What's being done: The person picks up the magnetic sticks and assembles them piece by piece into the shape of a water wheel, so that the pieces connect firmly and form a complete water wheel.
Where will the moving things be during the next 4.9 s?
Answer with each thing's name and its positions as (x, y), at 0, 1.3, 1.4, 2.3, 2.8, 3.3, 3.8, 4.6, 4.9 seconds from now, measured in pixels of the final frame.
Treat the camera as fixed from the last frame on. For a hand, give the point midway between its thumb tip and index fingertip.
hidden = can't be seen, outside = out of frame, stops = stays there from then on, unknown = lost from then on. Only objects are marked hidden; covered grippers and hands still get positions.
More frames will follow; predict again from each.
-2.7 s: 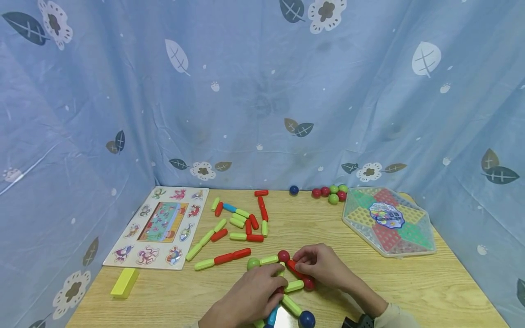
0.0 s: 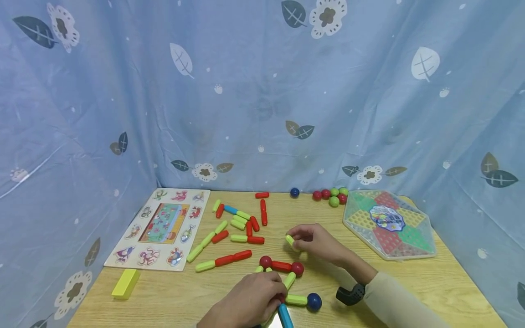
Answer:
lime green magnetic stick: (290, 241) (300, 268) (299, 267) (297, 270) (291, 272) (288, 273) (288, 270) (286, 264) (286, 264)
red magnetic stick: (256, 240) (256, 240) (256, 240) (256, 240) (256, 240) (252, 237) (267, 232) (302, 249) (312, 260)
lime green magnetic stick: (239, 238) (239, 238) (239, 238) (239, 238) (239, 238) (239, 238) (255, 244) stops
left hand: (287, 306) (284, 291) (285, 290) (286, 301) (284, 305) (281, 307) (282, 306) (286, 300) (286, 299)
right hand: (291, 241) (302, 266) (301, 266) (296, 254) (270, 236) (251, 241) (262, 238) (300, 244) (311, 257)

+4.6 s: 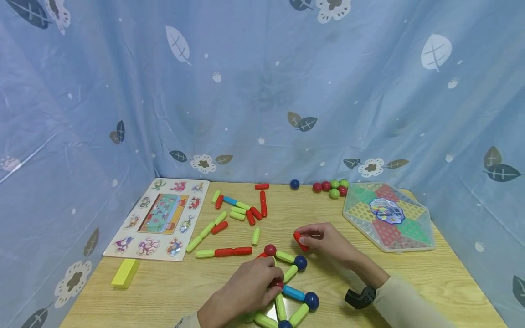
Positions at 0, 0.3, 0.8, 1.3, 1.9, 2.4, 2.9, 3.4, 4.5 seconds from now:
magnetic stick-and-ball wheel assembly: (276, 287) (277, 288) (278, 286) (279, 286) (281, 287) (284, 286) (286, 283) (284, 282) (284, 279)
red magnetic stick: (301, 241) (311, 253) (311, 272) (308, 273) (306, 276) (305, 270) (307, 266) (305, 265) (305, 260)
lime green magnetic stick: (256, 237) (256, 237) (256, 237) (256, 237) (256, 237) (256, 237) (256, 237) (256, 237) (263, 222)
left hand: (284, 291) (284, 291) (283, 289) (284, 289) (286, 289) (289, 291) (292, 287) (290, 286) (291, 280)
right hand: (299, 237) (310, 250) (311, 269) (308, 271) (307, 275) (307, 267) (307, 260) (282, 228) (266, 226)

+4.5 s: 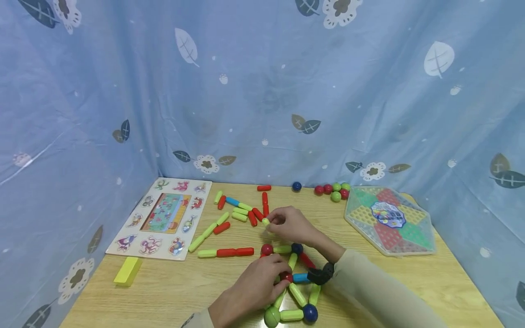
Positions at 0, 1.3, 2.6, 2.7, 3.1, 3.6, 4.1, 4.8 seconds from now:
magnetic stick-and-ball wheel assembly: (286, 280) (289, 272) stops
red magnetic stick: (307, 261) (305, 247) (311, 248) stops
lime green magnetic stick: (266, 222) (292, 261) (296, 255) stops
green magnetic ball: (336, 196) (336, 196) (336, 196) (336, 196) (330, 197) (324, 214) (303, 246) (300, 254)
left hand: (293, 282) (279, 283) stops
right hand: (268, 227) (292, 264) (343, 194) (342, 193) (333, 196) (327, 215) (305, 248) (301, 254)

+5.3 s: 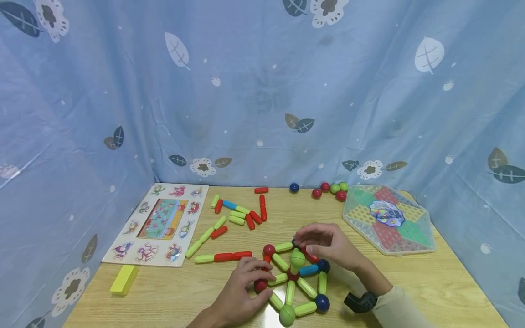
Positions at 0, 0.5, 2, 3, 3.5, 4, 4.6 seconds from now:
magnetic stick-and-ball wheel assembly: (293, 277) (288, 286) (287, 285) (285, 274) (284, 272) (286, 274) (285, 278)
lime green magnetic stick: (284, 247) (281, 254) (281, 254) (280, 245) (272, 244) (266, 249) (265, 255)
red magnetic stick: (309, 254) (307, 265) (307, 265) (305, 256) (298, 247) (292, 245) (288, 248)
lime green magnetic stick: (294, 269) (289, 279) (289, 278) (287, 268) (285, 265) (286, 266) (286, 271)
green magnetic ball: (298, 260) (292, 270) (292, 269) (289, 259) (286, 255) (288, 256) (288, 262)
red magnetic stick: (261, 190) (261, 190) (283, 196) (321, 279) (315, 283) (321, 275) (323, 274)
left hand: (274, 290) (266, 288) (266, 282) (264, 278) (264, 280) (265, 279) (265, 274)
right hand: (304, 242) (285, 205) (284, 198) (323, 280) (317, 286) (321, 280) (323, 279)

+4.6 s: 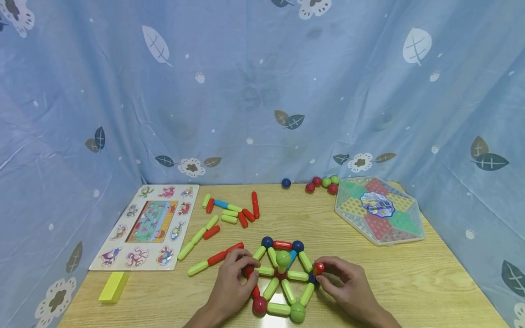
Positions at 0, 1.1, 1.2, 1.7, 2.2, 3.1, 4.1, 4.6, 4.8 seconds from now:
magnetic stick-and-ball wheel assembly: (281, 275) (282, 279) (281, 279) (283, 278) (282, 279) (282, 281) (275, 287) stops
lime green magnetic stick: (259, 253) (255, 267) stops
lime green magnetic stick: (281, 269) (281, 280) stops
green magnetic ball: (283, 259) (282, 270) stops
red magnetic ball: (310, 188) (309, 187) (308, 187) (308, 191) (327, 238) (324, 264) (318, 270) stops
red magnetic stick: (255, 198) (255, 198) (255, 198) (255, 198) (255, 198) (255, 198) (255, 198) (252, 209) (224, 189)
left hand: (260, 272) (259, 276) (259, 276) (259, 276) (259, 276) (259, 278) (253, 280) stops
right hand: (319, 274) (314, 182) (312, 182) (311, 189) (332, 237) (328, 258) (258, 210) (260, 215) (261, 216)

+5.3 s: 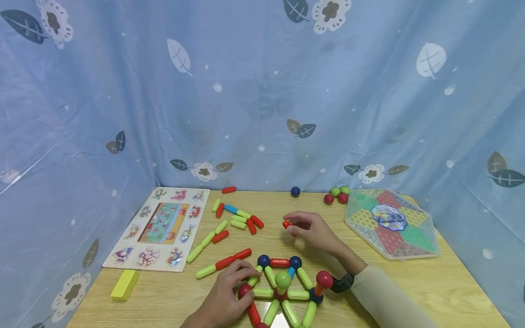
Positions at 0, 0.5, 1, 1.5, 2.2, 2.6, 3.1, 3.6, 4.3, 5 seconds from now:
magnetic stick-and-ball wheel assembly: (281, 294) (280, 295) (281, 294) (283, 295) (283, 295) (283, 294) (282, 293) (280, 273) stops
red magnetic stick: (280, 262) (280, 262) (280, 262) (280, 262) (280, 262) (280, 262) (280, 260) (277, 245) (274, 241) (280, 241)
lime green magnetic stick: (281, 290) (281, 290) (281, 290) (286, 292) (284, 290) (284, 290) (283, 287) (280, 266) (278, 263) (282, 262)
green magnetic ball: (283, 280) (283, 280) (283, 280) (288, 282) (287, 280) (287, 280) (285, 277) (282, 256) stops
red magnetic stick: (319, 290) (319, 290) (319, 290) hidden hidden hidden (320, 286) (315, 265) (310, 263) (315, 264)
red magnetic ball: (324, 280) (324, 280) (324, 280) (325, 281) (325, 281) (326, 280) (324, 274) (320, 255) (319, 256) (324, 255)
red magnetic stick: (287, 224) (309, 252) (309, 276) (306, 280) (306, 280) (306, 280) (305, 275) (301, 255) stops
red magnetic stick: (257, 221) (257, 221) (257, 221) (257, 221) (257, 221) (257, 221) (257, 221) (257, 221) (254, 218) (293, 216)
left hand: (258, 288) (259, 287) (258, 285) (290, 282) (291, 283) (289, 288) (284, 293) (282, 273) stops
right hand: (287, 225) (311, 254) (306, 277) (302, 282) (301, 283) (305, 280) (321, 241) (284, 215) (254, 222) (294, 214)

